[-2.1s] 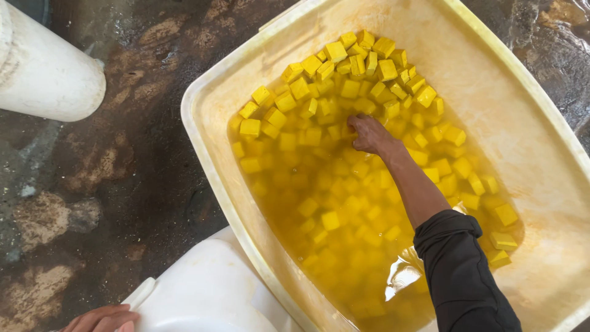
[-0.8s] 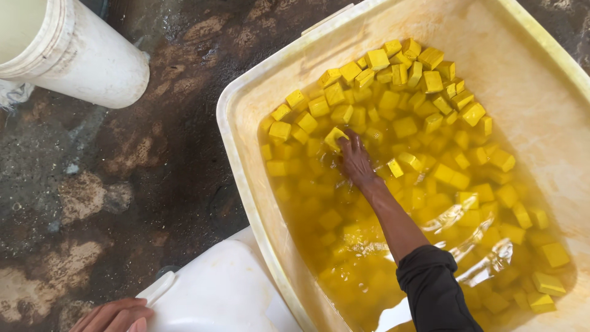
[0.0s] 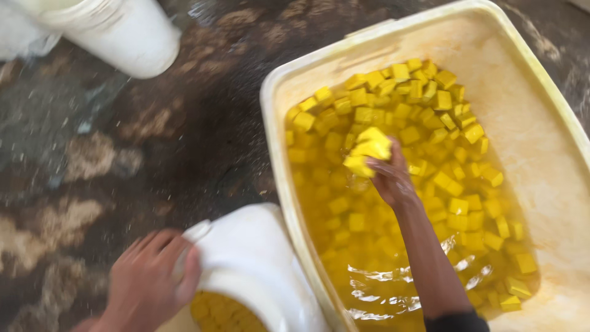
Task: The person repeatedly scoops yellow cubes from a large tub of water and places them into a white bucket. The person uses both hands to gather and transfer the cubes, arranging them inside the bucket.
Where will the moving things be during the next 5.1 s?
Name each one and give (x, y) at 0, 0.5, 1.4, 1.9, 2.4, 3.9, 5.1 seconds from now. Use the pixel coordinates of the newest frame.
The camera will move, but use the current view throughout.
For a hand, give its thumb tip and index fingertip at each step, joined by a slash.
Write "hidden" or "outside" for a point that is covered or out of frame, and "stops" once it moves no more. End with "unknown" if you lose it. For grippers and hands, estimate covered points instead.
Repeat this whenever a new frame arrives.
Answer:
white wide-mouth bucket with handles: (247, 281) (265, 301) (278, 310) (278, 310) (278, 310) (239, 267) (230, 262)
handful of yellow cubes: (368, 152) outside hidden hidden hidden hidden hidden
handful of yellow cubes: hidden hidden hidden hidden hidden (376, 155) (340, 143)
left hand: (193, 251)/(187, 249) (211, 220)/(207, 216) (70, 233)/(76, 218) (85, 227)/(87, 212) (98, 223)/(94, 208) (167, 270)/(163, 252) (164, 273)/(162, 255)
right hand: (370, 161)/(376, 138) outside/(261, 295) (270, 305)/(264, 287) (299, 300)/(286, 270) (290, 305)/(286, 273) (365, 159)/(376, 148) (333, 143)/(349, 139)

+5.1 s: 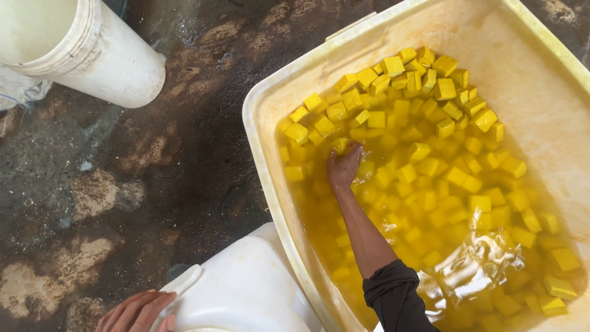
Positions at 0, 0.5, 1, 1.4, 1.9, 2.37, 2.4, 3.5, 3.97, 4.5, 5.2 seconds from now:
white wide-mouth bucket with handles: (242, 288) (247, 285) (246, 286) (252, 293) outside outside outside outside outside outside (251, 320)
handful of yellow cubes: (340, 147) (331, 142) (298, 128) (311, 133) (339, 198) outside outside hidden hidden hidden hidden
left hand: (172, 311)/(170, 291) (182, 311)/(178, 288) (190, 315)/(184, 292) (189, 308)/(185, 286) (204, 293)/(183, 275) (117, 264)/(138, 248) (120, 264)/(138, 249) (119, 252)/(119, 239) (115, 251)/(114, 238) (139, 292)/(159, 268) (164, 302)/(165, 294)
right hand: (333, 148)/(349, 142) (324, 148)/(341, 138) (289, 149)/(299, 119) (301, 142)/(322, 120) (353, 220)/(350, 169) outside/(244, 295) outside/(250, 287) (270, 284)/(274, 271) (243, 290)/(241, 276) (304, 307)/(295, 274) (336, 183)/(342, 166)

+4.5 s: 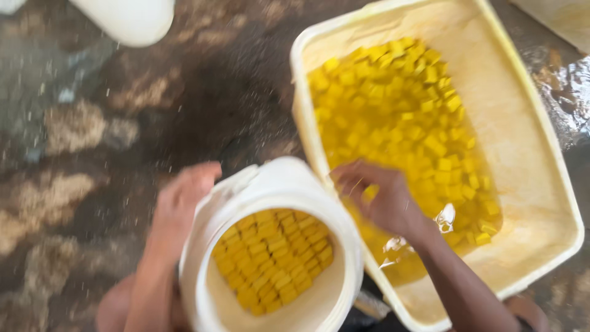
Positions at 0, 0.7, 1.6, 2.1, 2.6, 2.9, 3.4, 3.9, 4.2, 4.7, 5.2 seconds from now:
white wide-mouth bucket with handles: (272, 249) (279, 227) (277, 226) (276, 226) (272, 253) (274, 263) stops
handful of yellow cubes: hidden (341, 138) (315, 137) (314, 133) (361, 127) (309, 222) (289, 212) hidden hidden hidden hidden
left hand: (209, 177)/(216, 167) (216, 198)/(208, 197) (229, 203)/(221, 198) (231, 200)/(223, 196) (253, 183)/(237, 179) (251, 166)/(241, 163) (181, 141)/(190, 140) (187, 142)/(187, 135) (204, 134)/(201, 127) (194, 143)/(190, 134) (191, 142)/(187, 132)
right hand: (344, 199)/(334, 179) (334, 143)/(340, 129) (311, 140)/(318, 127) (306, 138)/(322, 123) (378, 128)/(361, 119) (316, 230)/(312, 188) (280, 217)/(287, 191) (293, 215)/(293, 197) (290, 205)/(287, 190) (269, 208)/(264, 196) (269, 209)/(267, 201)

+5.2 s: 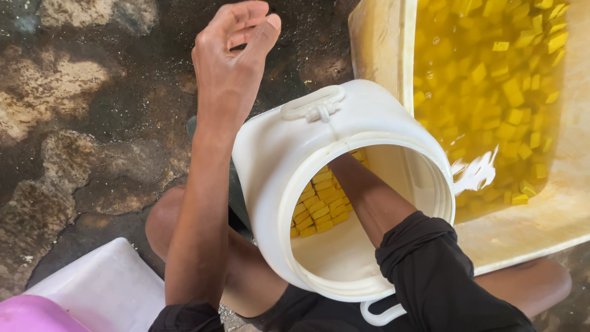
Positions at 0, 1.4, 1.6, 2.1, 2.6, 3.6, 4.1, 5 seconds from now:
handful of yellow cubes: hidden hidden hidden hidden (406, 124) (397, 103) (378, 110) (391, 131)
left hand: (273, 23)/(261, 9) (244, 46)/(249, 40) (282, 84)/(278, 76) (310, 93)/(292, 87) (326, 96)/(303, 96) (310, 100)/(288, 100) (315, 101)/(290, 100) (329, 96)/(305, 97)
right hand: (307, 132)/(304, 122) (515, 173)/(514, 157) (440, 188)/(437, 180) (382, 123)/(394, 110) (405, 120)/(404, 111) (391, 106)/(399, 89) (373, 119)/(380, 98) (365, 138)/(396, 121)

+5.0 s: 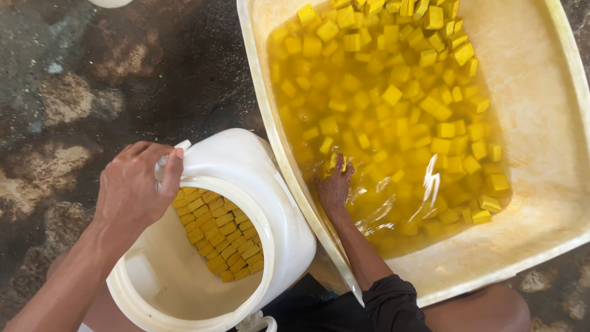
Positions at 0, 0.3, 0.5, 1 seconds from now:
handful of yellow cubes: (339, 163) (346, 167) (351, 150) (329, 114)
right hand: (315, 174)/(341, 154) (331, 171)/(357, 156) (339, 151)/(364, 137) (316, 136)/(331, 104)

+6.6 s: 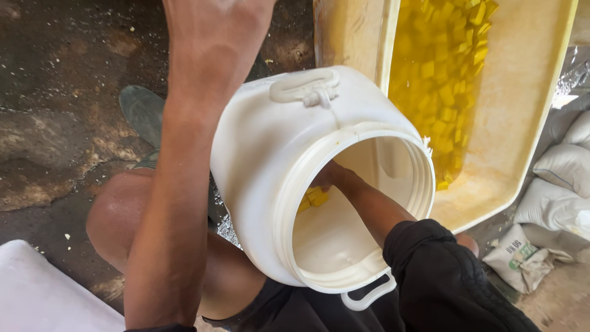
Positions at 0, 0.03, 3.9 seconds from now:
right hand: (305, 184)/(299, 168) (307, 184)/(300, 168) (414, 108)/(426, 100)

